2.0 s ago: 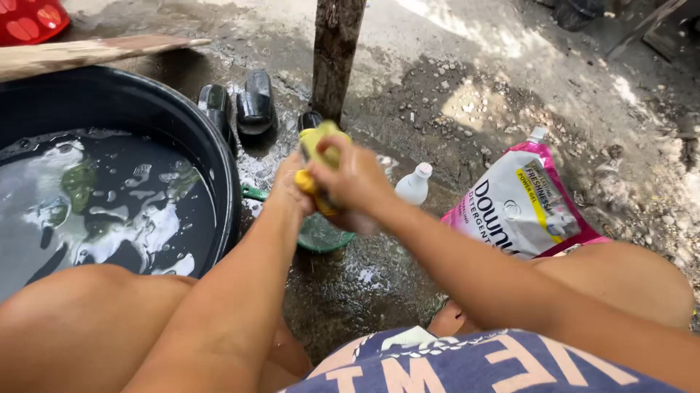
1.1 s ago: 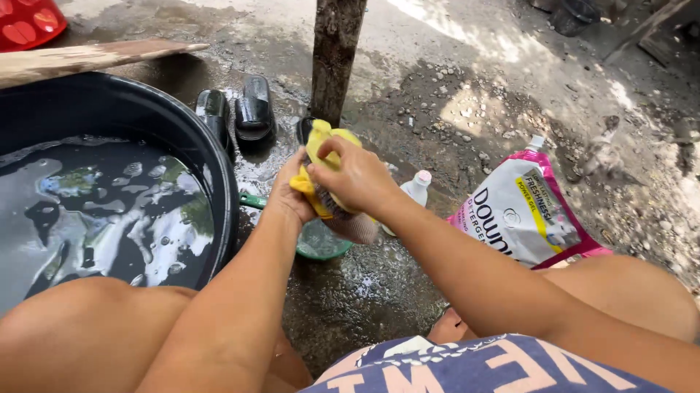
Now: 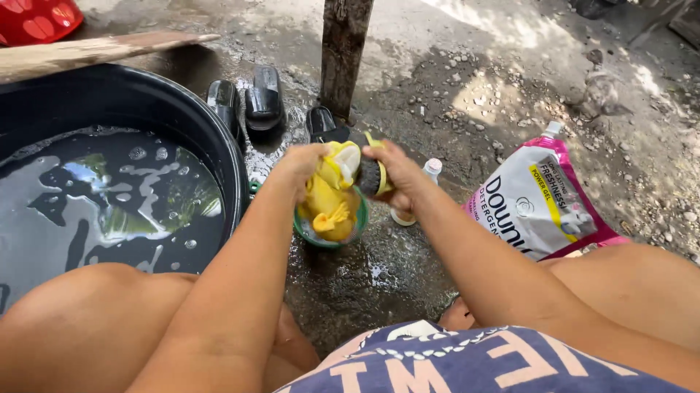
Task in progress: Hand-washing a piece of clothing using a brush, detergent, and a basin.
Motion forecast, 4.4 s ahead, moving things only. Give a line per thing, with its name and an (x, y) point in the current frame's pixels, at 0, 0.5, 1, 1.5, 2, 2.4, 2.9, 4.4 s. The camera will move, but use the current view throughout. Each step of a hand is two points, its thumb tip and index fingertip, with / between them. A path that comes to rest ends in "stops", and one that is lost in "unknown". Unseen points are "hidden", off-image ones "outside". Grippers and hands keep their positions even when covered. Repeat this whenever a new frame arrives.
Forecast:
yellow garment: (331, 191) (340, 202) (340, 181) (341, 181) (353, 168) (340, 163) (333, 194) (339, 182)
yellow scrub brush with dark bristles: (372, 171) (357, 138) (354, 134) (363, 126) (403, 140) (378, 135) (326, 142) (346, 147)
left hand: (329, 145)/(338, 159) (308, 137)/(335, 155) (321, 132)/(343, 145) (316, 128)/(334, 134) (332, 112)/(358, 125) (317, 123)/(349, 130) (309, 134)/(331, 134) (322, 127)/(352, 135)
right hand: (364, 144)/(368, 141) (347, 125)/(357, 109) (343, 119)/(358, 110) (352, 107)/(366, 103) (404, 126)/(395, 145) (397, 124)/(360, 130) (315, 134)/(329, 115) (337, 129)/(352, 123)

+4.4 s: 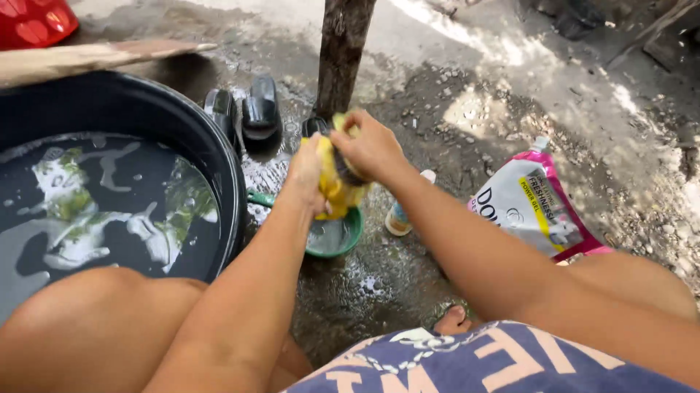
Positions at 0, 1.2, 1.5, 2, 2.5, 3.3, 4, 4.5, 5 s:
yellow garment: (334, 188) (332, 172) (322, 170) (316, 157) (321, 171) (314, 197) (329, 207) (315, 205) (325, 202)
yellow scrub brush with dark bristles: (345, 153) (419, 254) (419, 254) (419, 254) (419, 254) (324, 176) (311, 144) (302, 154) (320, 149)
white plastic bottle with blue label: (406, 210) (415, 196) (370, 136) (368, 104) (427, 192) (408, 192) stops
left hand: (317, 133)/(347, 142) (319, 131)/(331, 138) (314, 155)/(315, 134) (303, 136)/(303, 115) (291, 118)/(309, 128) (290, 127)/(318, 140) (298, 117)/(329, 118) (316, 120)/(338, 121) (298, 120)/(328, 122)
right hand: (333, 136)/(347, 130) (392, 214)/(421, 196) (385, 170)/(378, 127) (384, 114)/(360, 88) (412, 207)/(437, 188) (325, 162)/(338, 124) (306, 145)/(317, 96) (300, 161)/(308, 113) (316, 148)/(325, 106)

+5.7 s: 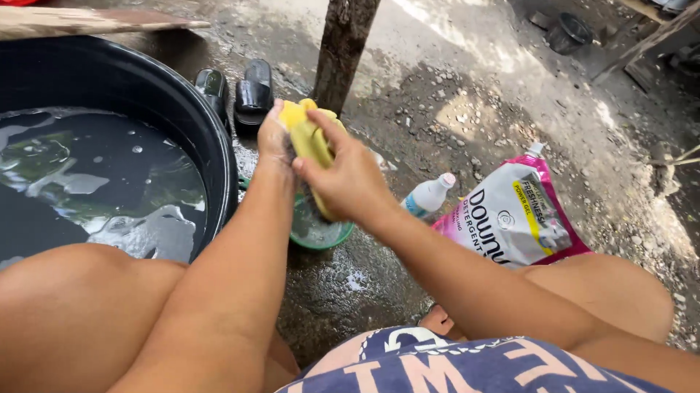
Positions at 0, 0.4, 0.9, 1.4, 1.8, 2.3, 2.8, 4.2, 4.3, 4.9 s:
yellow garment: (297, 114) (301, 122) (353, 147) (342, 144) (356, 189) (328, 170) (347, 149) (302, 119) (313, 154) (365, 139)
yellow scrub brush with dark bristles: (313, 158) (318, 154) (364, 197) (396, 97) (353, 124) (350, 148) (390, 176) (333, 160) (350, 152) hidden
left hand: (278, 98)/(314, 102) (294, 106)/(323, 112) (316, 76)/(366, 97) (297, 91)/(332, 101) (335, 125)/(361, 127) (311, 119)/(332, 119) (327, 109)/(355, 106) (324, 118)/(343, 127) (316, 115)/(339, 121) (332, 110)/(353, 124)
right hand: (298, 166)/(310, 109) (304, 159)/(319, 106) (375, 125)/(352, 140) (357, 128)/(377, 96) (333, 114)/(345, 107) (334, 146)/(348, 129) (403, 131)/(383, 153) (321, 160)/(340, 109) (325, 159)/(344, 113) (398, 126)/(379, 121)

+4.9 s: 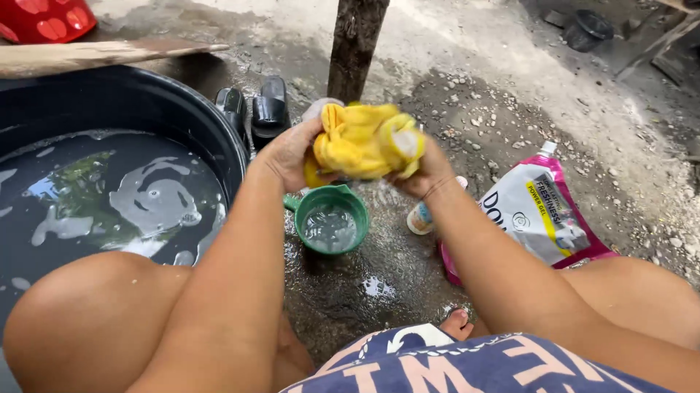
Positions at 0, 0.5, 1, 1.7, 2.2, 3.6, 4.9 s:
yellow garment: (364, 140) (373, 150) (341, 118) (317, 136) (346, 163) (350, 176) (344, 177)
yellow scrub brush with dark bristles: hidden hidden (321, 145) (336, 151) (409, 134) (382, 140) (385, 147)
left hand: (330, 114)/(352, 126) (378, 117)/(357, 124) (293, 112)/(320, 115) (313, 118)/(340, 121) (317, 110)/(350, 123) (326, 123)/(355, 127) (334, 120)/(355, 126)
right hand: (396, 125)/(377, 121) (396, 103)/(365, 112) (306, 159)/(319, 137) (325, 152)/(337, 142) (401, 111)/(413, 106) (369, 121)/(383, 107) (365, 127)/(374, 111)

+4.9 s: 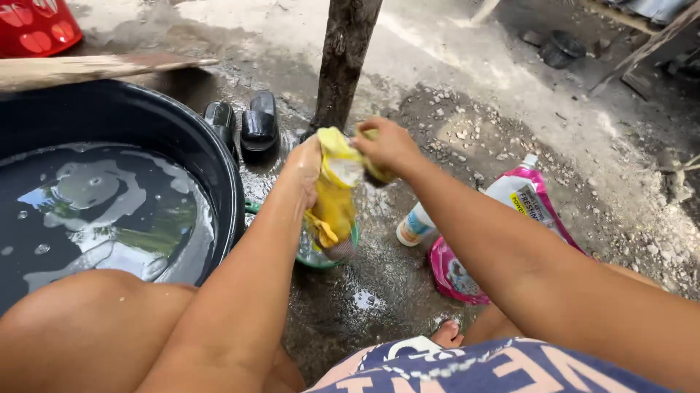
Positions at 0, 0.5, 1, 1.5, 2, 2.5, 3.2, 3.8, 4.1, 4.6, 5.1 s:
yellow garment: (334, 188) (324, 189) (329, 183) (336, 155) (330, 191) (333, 200) (283, 126) (320, 144) (333, 144) (287, 124) (296, 126)
yellow scrub brush with dark bristles: (374, 158) (353, 161) (370, 176) (371, 152) (305, 124) (306, 130) (376, 192) (373, 160) (398, 146) (306, 146) (319, 159)
left hand: (324, 131)/(344, 137) (307, 134)/(323, 143) (321, 133)/(333, 144) (296, 123)/(357, 138) (288, 129)/(310, 132) (289, 127)/(309, 127) (217, 84)/(247, 86) (281, 105)/(324, 134) (311, 128)/(334, 126) (283, 104)/(311, 104) (298, 109)/(314, 111)
right hand: (355, 138)/(363, 123) (337, 132)/(351, 117) (362, 148)/(362, 151) (376, 138)/(355, 140) (284, 124)/(290, 90) (290, 129)/(303, 98) (372, 180)/(395, 160) (378, 163)/(368, 118) (402, 167)/(380, 106) (298, 150)/(310, 90) (308, 174)/(321, 131)

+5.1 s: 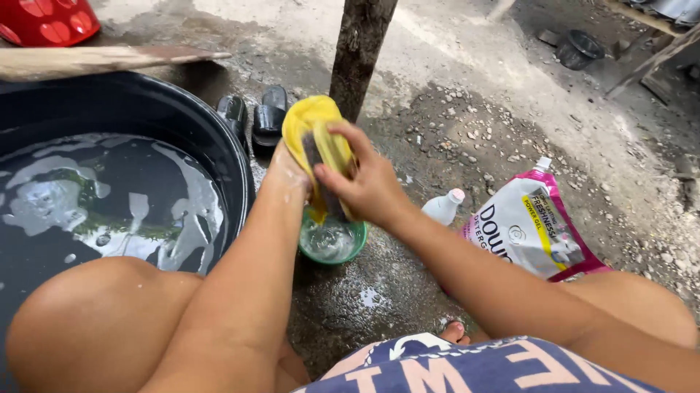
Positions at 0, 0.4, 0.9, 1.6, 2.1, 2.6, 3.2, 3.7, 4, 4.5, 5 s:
yellow garment: (306, 129) (310, 165) (313, 152) (309, 147) (333, 155) (338, 190) (340, 148) (361, 186) (353, 161) (318, 169) (330, 156)
yellow scrub brush with dark bristles: (328, 162) (255, 35) (309, 41) (362, 228) (366, 160) (342, 133) (399, 172) (407, 161) (422, 159) (373, 181) (382, 221)
left hand: (308, 112)/(324, 114) (285, 108)/(308, 96) (309, 89)/(329, 90) (293, 93)/(318, 106) (347, 113)/(351, 125) (323, 134)/(348, 138) (309, 101)/(339, 107) (316, 125)/(351, 179) (313, 111)/(342, 119) (289, 115)/(312, 128) (309, 96)/(339, 116)
right hand: (318, 176)/(331, 134) (250, 89)/outside (288, 79)/(330, 3) (347, 241)/(353, 190) (364, 141)/(382, 128) (319, 114)/(331, 86) (389, 148)/(379, 154) (434, 143)/(375, 136) (445, 136)/(391, 133) (357, 189)/(371, 142) (379, 239)/(390, 213)

